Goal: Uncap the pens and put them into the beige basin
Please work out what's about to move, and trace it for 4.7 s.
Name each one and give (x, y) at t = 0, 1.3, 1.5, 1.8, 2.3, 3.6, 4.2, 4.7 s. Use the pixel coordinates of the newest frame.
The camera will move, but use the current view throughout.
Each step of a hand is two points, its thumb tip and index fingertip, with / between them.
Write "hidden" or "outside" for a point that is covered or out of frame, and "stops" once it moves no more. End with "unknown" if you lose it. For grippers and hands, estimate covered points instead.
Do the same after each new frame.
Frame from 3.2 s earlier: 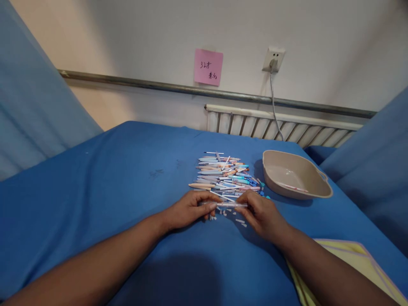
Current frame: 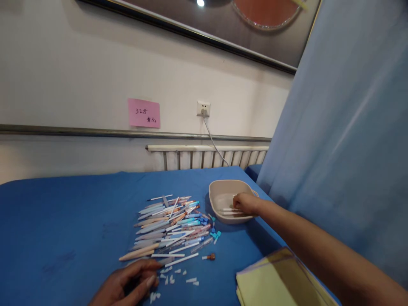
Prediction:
pale pink and grey pen: (232, 210) (237, 222) stops
translucent grey-tipped pen: hidden (136, 288) (136, 288) (136, 288) hidden (142, 281) (134, 279) (139, 282)
white pen refill: hidden (180, 276) (181, 275) (183, 275) (180, 277) (171, 267) stops
left hand: (158, 277)/(165, 268) (125, 260)/(131, 259) (132, 263)/(138, 265) (140, 270)/(145, 271) (153, 290)/(157, 288) (145, 284)/(145, 279) (142, 278)/(144, 274) (145, 274)/(153, 267)
right hand: (239, 206)/(236, 208) (193, 272)/(186, 275) (194, 271)/(188, 273) (196, 272)/(189, 273) (191, 276)/(184, 273) (190, 262)/(189, 264) (189, 265)/(189, 268) (189, 265)/(189, 269)

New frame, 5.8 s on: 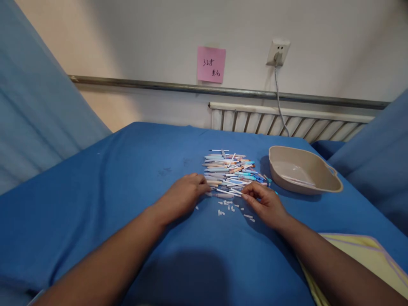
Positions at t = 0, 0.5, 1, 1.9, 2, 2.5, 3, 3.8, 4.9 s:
translucent grey-tipped pen: (208, 190) (212, 185) (212, 185) (222, 198) (225, 203) (227, 211) (226, 197) (217, 181) (221, 193)
white pen refill: (229, 192) (228, 192) (228, 192) (237, 199) (240, 202) (234, 211) (233, 193) (224, 172) (230, 191)
left hand: (205, 193)/(211, 195) (214, 189)/(220, 185) (214, 189)/(220, 185) (225, 202)/(228, 203) (229, 206)/(230, 209) (232, 217)/(240, 220) (227, 203)/(233, 198) (218, 186)/(222, 185) (224, 197)/(226, 195)
right hand: (244, 196)/(243, 198) (243, 197)/(241, 198) (243, 196)/(242, 197) (239, 200)/(235, 200) (238, 202)/(231, 199) (228, 234)/(222, 199) (255, 186)/(252, 186) (261, 197)/(256, 195) (257, 188)/(249, 186)

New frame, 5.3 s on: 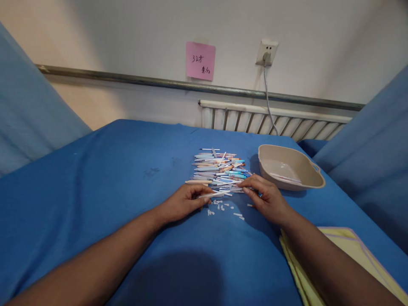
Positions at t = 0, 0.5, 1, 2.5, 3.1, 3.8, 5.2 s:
translucent grey-tipped pen: (210, 196) (211, 197) (220, 200) (222, 203) (222, 199) (221, 196) (229, 184)
translucent pink pen barrel: (238, 190) (241, 193) (233, 198) (232, 202) (234, 198) (232, 195) hidden
left hand: (213, 200)/(218, 198) (213, 202)/(219, 199) (217, 204)/(222, 202) (216, 204)/(221, 203) (215, 200)/(220, 197) (214, 199)/(218, 196) (212, 205)/(217, 182)
right hand: (246, 190)/(238, 188) (245, 193)/(237, 192) (235, 200)/(228, 198) (233, 206)/(232, 205) (231, 204)/(231, 197) (232, 202)/(233, 196) (243, 190)/(238, 189)

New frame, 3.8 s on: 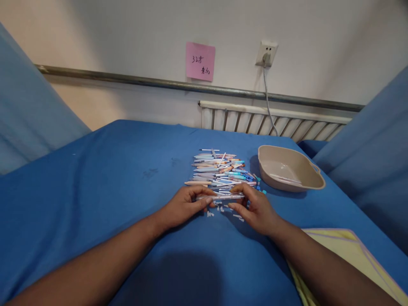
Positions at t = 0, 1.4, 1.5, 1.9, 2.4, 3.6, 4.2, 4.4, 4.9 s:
translucent grey-tipped pen: (221, 197) (228, 186) (256, 159) (276, 167) hidden (284, 176) stops
frosted pen barrel: hidden (213, 192) (213, 192) (213, 192) (213, 192) (213, 197) (208, 182) (204, 179) (209, 184)
white pen refill with dark tip: hidden (218, 190) (218, 190) (218, 190) (218, 190) (219, 192) (232, 184) (231, 185) (235, 181)
left hand: (214, 201)/(218, 197) (212, 206)/(216, 183) (210, 199)/(214, 181) (207, 188)/(210, 181) (203, 184)/(205, 180) (209, 197)/(213, 196) (207, 189)/(210, 183) (203, 184)/(204, 182) (205, 187)/(205, 185)
right hand: (232, 203)/(233, 197) (242, 192)/(238, 191) (263, 169)/(259, 170) (281, 169)/(281, 170) unknown

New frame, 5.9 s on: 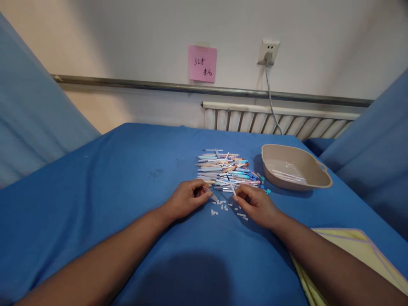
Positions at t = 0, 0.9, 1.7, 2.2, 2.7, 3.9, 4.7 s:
frosted pen barrel: (212, 196) (208, 190) (207, 191) (207, 191) (219, 192) (232, 197) (232, 197)
white pen refill with dark tip: (232, 186) (232, 187) (231, 186) (231, 186) (234, 185) (225, 194) (229, 185)
left hand: (213, 193)/(209, 198) (209, 188)/(206, 192) (207, 192)/(207, 195) (208, 193)/(208, 194) (214, 196)/(214, 193) (199, 162)/(195, 161) (219, 183)/(214, 186)
right hand: (235, 198)/(237, 202) (235, 199)/(236, 202) (235, 198)/(237, 201) (234, 199)/(236, 202) (233, 195)/(232, 197) (228, 203)/(229, 206) (233, 197)/(235, 199)

